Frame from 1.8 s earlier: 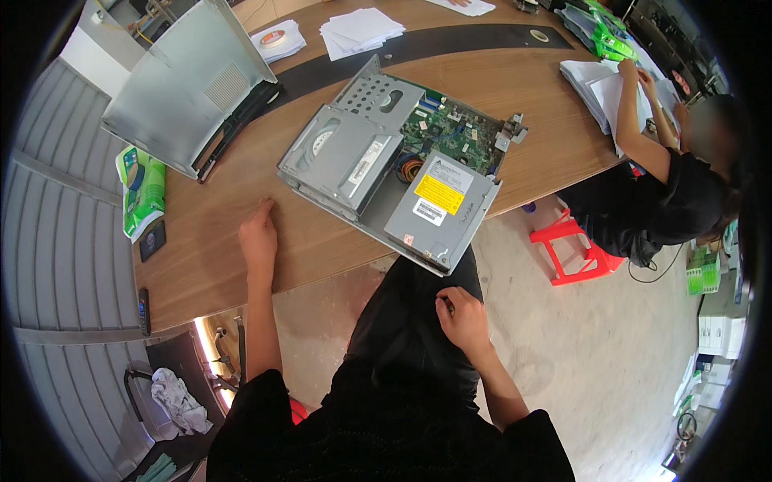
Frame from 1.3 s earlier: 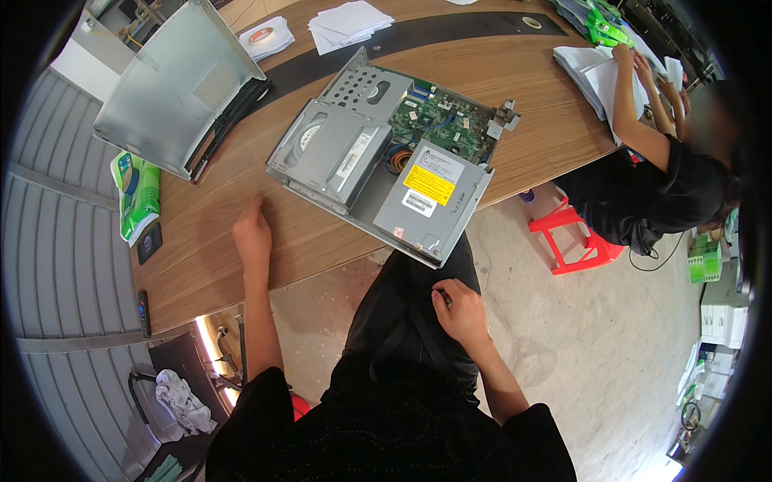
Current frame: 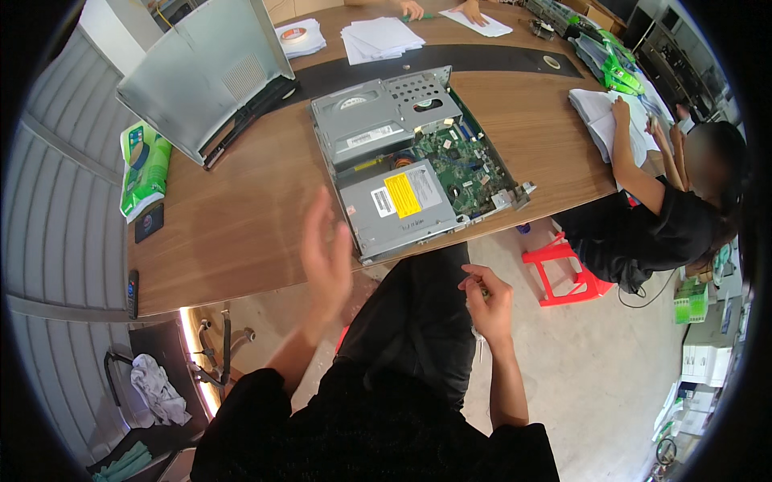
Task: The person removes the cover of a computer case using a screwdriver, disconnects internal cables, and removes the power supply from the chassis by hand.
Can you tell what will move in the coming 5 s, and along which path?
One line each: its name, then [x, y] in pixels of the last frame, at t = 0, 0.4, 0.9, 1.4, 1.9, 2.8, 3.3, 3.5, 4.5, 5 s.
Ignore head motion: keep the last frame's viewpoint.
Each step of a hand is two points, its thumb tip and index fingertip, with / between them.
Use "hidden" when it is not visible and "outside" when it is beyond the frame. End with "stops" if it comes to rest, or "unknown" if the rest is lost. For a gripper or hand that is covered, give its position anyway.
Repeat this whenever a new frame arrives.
plastic-wrapped yellow electric screwdriver: [482, 293] [577, 245] [503, 146] [493, 144] [487, 141] [459, 176] [443, 97] [458, 165] [460, 145] [450, 150]
left hand: [350, 229]/[330, 198] [405, 266]/[412, 254] [437, 214]/[443, 207] [433, 208]/[438, 203] [437, 215]/[443, 201] [437, 213]/[438, 205] [437, 211]/[437, 203] [438, 211]/[446, 201] [431, 210]/[437, 208] [434, 212]/[437, 207]
right hand: [471, 281]/[467, 265] [620, 199]/[605, 182] [538, 42]/[507, 31] [527, 43]/[496, 34] [509, 42]/[482, 37] [455, 36]/[444, 37] [420, 76]/[466, 94] [434, 65]/[480, 74] [438, 126]/[422, 85] [460, 128]/[478, 97]

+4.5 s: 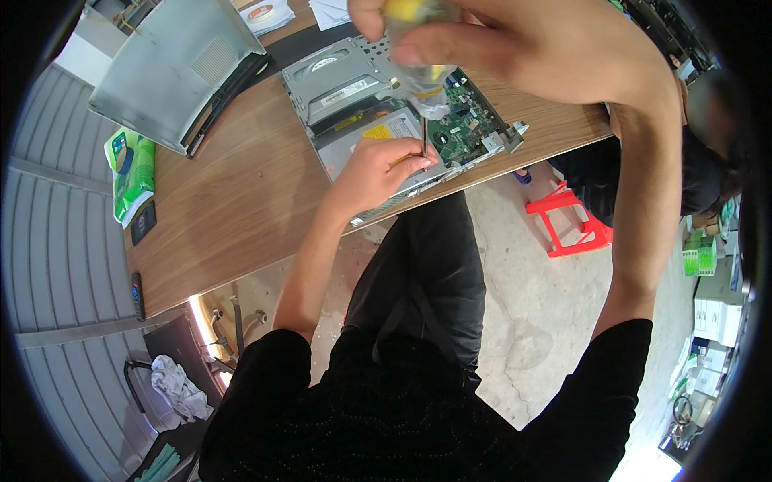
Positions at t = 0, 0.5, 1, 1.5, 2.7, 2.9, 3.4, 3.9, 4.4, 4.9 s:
plastic-wrapped yellow electric screwdriver: [422, 60] [413, 69] [436, 78] [441, 84] [461, 56] [448, 51] [437, 58] [397, 65] [503, 73] [511, 99]
left hand: [422, 159]/[429, 156] [426, 161]/[429, 155] [428, 165]/[428, 158] [427, 165]/[424, 158] [426, 158]/[431, 149] [423, 155]/[430, 147] [429, 162]/[435, 152] [430, 164]/[431, 153] [207, 193]/[205, 192] [155, 237]/[149, 229]
right hand: [389, 41]/[365, 3] [418, 40]/[438, 10] [411, 45]/[423, 18] [425, 40]/outside [429, 32]/outside [425, 27]/outside [417, 39]/outside [405, 60]/outside [488, 78]/outside [509, 97]/[544, 11]

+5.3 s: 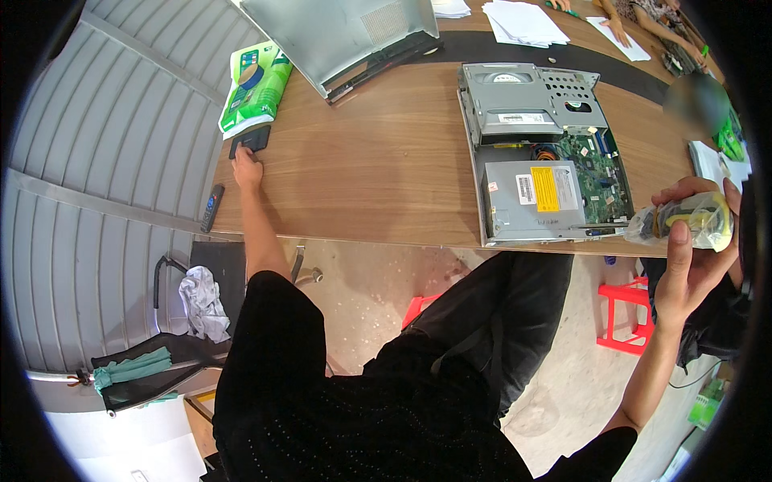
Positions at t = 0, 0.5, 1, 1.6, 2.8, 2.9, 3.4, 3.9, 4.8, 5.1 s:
plastic-wrapped yellow electric screwdriver: [675, 223] [674, 228] [683, 227] [655, 170] [644, 181] [637, 172] [645, 186] [681, 220] [691, 226] [690, 232]
black smartphone: [250, 141] [250, 141] [250, 141] [250, 141] [250, 141] [250, 141] [250, 141] [250, 141] [266, 141] [266, 141]
left hand: [253, 160]/[252, 150] [257, 161]/[253, 152] [258, 157]/[258, 150] [251, 160]/[252, 153] [580, 214]/[584, 205] [576, 215]/[583, 207] [555, 208]/[564, 193] [281, 142]/[269, 134] [274, 144]/[263, 140] [271, 144]/[260, 141]
right hand: [673, 222]/[721, 172] [675, 229]/[723, 181] [675, 222]/[725, 175] [650, 161]/[660, 104] [610, 187]/[642, 133] [606, 179]/[639, 124] [617, 186]/[668, 140] [676, 203]/[723, 181] [673, 212]/[715, 192] [669, 218]/[712, 202]

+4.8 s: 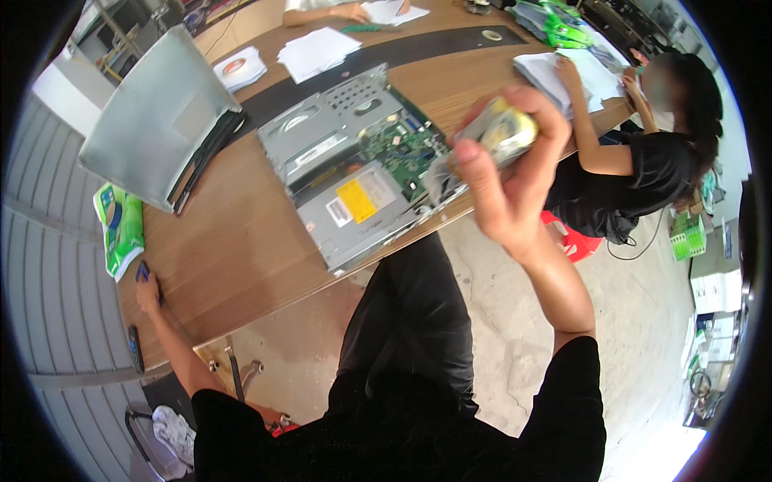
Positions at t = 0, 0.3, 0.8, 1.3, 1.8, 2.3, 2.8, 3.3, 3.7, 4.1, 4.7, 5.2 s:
plastic-wrapped yellow electric screwdriver: [482, 147] [485, 153] [474, 155] [463, 157] [471, 156] [482, 162] [497, 160] [358, 151] [373, 151] [367, 130] [370, 121] [374, 135]
black smartphone: [142, 275] [142, 275] [145, 290] [158, 271] [156, 262] [162, 253] [163, 247] [159, 254] [160, 252] [161, 253] [168, 265] [171, 267]
left hand: [151, 273]/[142, 274] [149, 275]/[140, 275] [154, 272]/[142, 266] [174, 261]/[162, 269] [167, 261]/[153, 266] [172, 259]/[164, 265] [173, 254]/[163, 261] [173, 250]/[160, 259] [171, 255]/[158, 263] [172, 255]/[159, 263] [166, 272]/[159, 282] [162, 277]/[157, 272]
right hand: [452, 150]/[495, 94] [451, 159]/[496, 107] [441, 162]/[484, 108] [425, 163]/[466, 105] [436, 170]/[476, 112] [452, 167]/[504, 110] [472, 157]/[526, 102] [357, 118]/[331, 57] [338, 154]/[349, 107] [388, 52]/[337, 45] [405, 22]/[349, 35] [426, 49]/[341, 84]

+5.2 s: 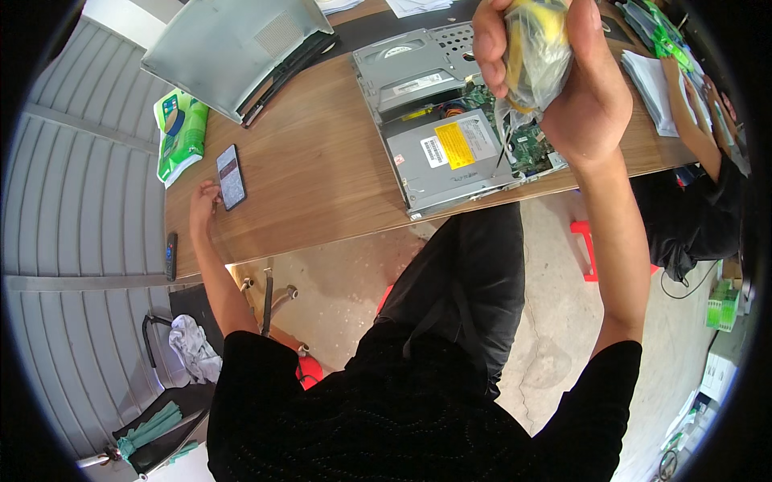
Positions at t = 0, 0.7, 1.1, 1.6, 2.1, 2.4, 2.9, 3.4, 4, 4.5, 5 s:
plastic-wrapped yellow electric screwdriver: [531, 66] [522, 67] [523, 67] [524, 69] [525, 64] [526, 67] [507, 73] [540, 71] [534, 72] [540, 72] [503, 59]
left hand: [219, 186]/[215, 181] [222, 182]/[221, 180] [221, 178]/[221, 180] [225, 185]/[221, 180] [230, 191]/[221, 178] [228, 187]/[221, 176] [225, 184]/[222, 179] [220, 184]/[223, 178] [220, 192]/[220, 182] [219, 180]/[212, 173] [505, 153]/[504, 146]
right hand: [605, 2]/[500, 3] outside outside [567, 4]/outside outside outside outside [628, 3]/outside outside outside outside

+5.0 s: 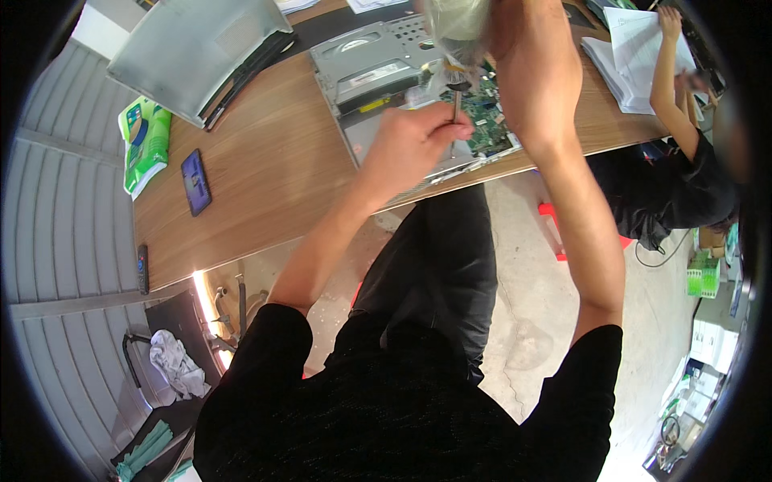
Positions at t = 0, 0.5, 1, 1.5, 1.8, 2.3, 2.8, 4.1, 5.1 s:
plastic-wrapped yellow electric screwdriver: [458, 36] [471, 81] [460, 69] [444, 53] [464, 56] [481, 125] [467, 52] [462, 19] [520, 87]
left hand: [467, 133]/[465, 127] [464, 144]/[469, 131] [459, 141]/[469, 136] [450, 140]/[463, 138] [453, 138]/[462, 136] [447, 141]/[450, 135] [444, 145]/[449, 139] [446, 162]/[444, 147] [444, 178]/[446, 164]
right hand: outside outside outside outside outside outside outside [457, 38]/outside [506, 50]/outside

